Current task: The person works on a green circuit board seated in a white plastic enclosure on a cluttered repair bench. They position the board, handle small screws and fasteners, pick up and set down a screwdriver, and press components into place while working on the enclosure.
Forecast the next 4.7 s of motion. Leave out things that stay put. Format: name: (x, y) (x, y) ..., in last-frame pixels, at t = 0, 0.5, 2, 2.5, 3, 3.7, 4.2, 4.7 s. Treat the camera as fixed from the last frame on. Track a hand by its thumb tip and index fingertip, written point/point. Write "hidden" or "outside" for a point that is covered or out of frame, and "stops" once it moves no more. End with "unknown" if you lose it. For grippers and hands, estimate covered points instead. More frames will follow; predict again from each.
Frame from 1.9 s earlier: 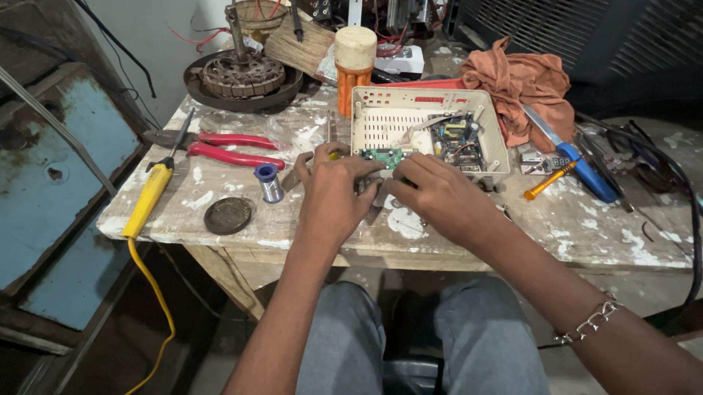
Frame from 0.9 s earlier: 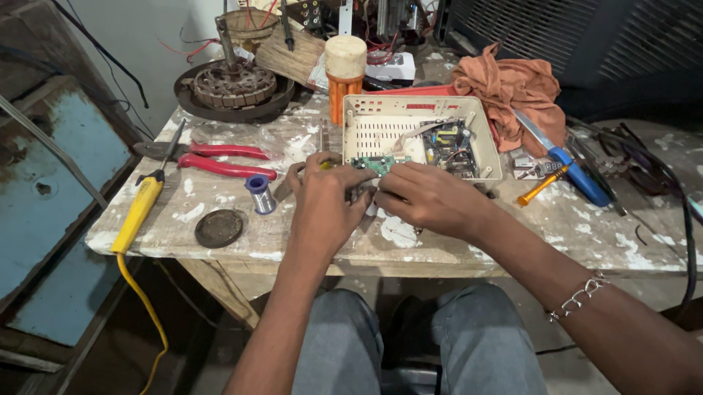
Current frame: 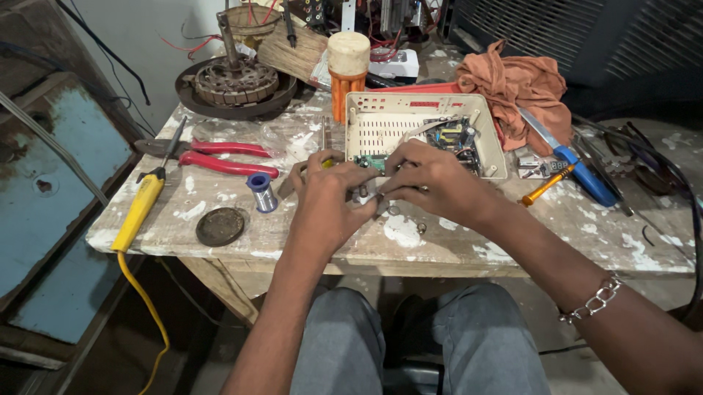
right hand: (392, 200)/(383, 189) (397, 200)/(387, 190) (400, 198)/(389, 189) (399, 200)/(389, 186) (403, 201)/(386, 191) (404, 203)/(387, 192) (401, 203)/(390, 192) (409, 201)/(382, 189)

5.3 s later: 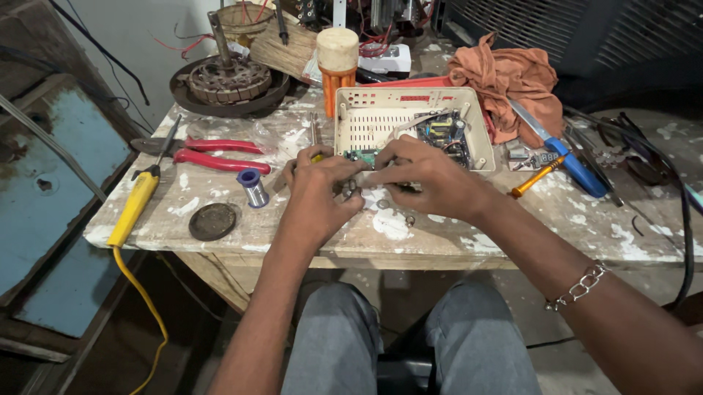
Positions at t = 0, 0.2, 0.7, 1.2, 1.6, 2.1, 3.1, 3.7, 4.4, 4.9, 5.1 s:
left hand: (359, 205)/(365, 168) (360, 202)/(366, 166) (360, 202)/(365, 167) (361, 203)/(367, 167) (360, 204)/(366, 167) (361, 201)/(367, 166) (359, 203)/(366, 166) (369, 206)/(364, 165) (374, 213)/(365, 166) stops

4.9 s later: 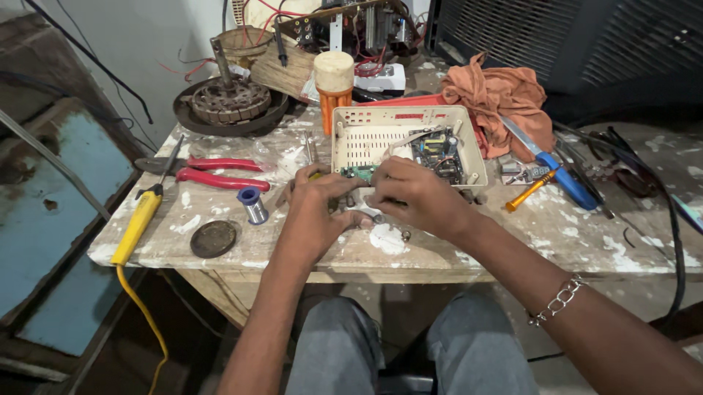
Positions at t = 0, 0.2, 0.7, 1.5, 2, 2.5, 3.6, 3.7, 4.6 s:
left hand: (370, 231)/(361, 184) (370, 229)/(361, 182) (364, 220)/(361, 182) (362, 216)/(363, 183) (362, 209)/(362, 184) stops
right hand: (379, 210)/(369, 200) (386, 212)/(364, 201) (386, 212)/(365, 202) (385, 206)/(375, 190) (379, 199)/(380, 185) stops

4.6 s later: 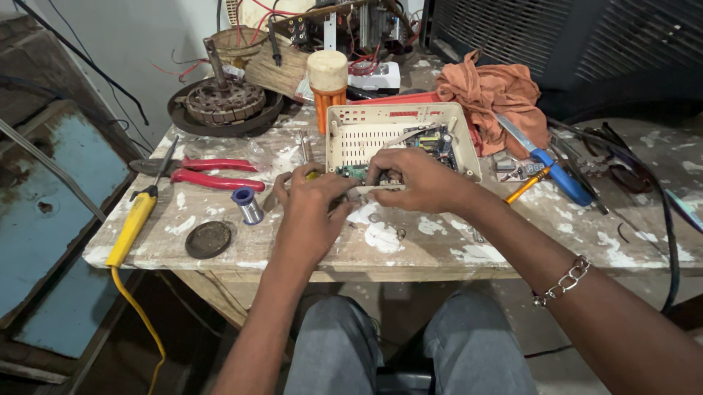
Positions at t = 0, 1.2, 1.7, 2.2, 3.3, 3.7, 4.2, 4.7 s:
left hand: (354, 208)/(356, 182) (369, 220)/(354, 207) (378, 211)/(361, 201) (377, 206)/(359, 200) (376, 208)/(357, 203) (378, 210)/(354, 202) (380, 213)/(355, 199) (379, 213)/(357, 197)
right hand: (374, 200)/(375, 187) (370, 184)/(378, 186) (373, 181)/(380, 179) (376, 188)/(378, 185) (368, 182)/(367, 161) stops

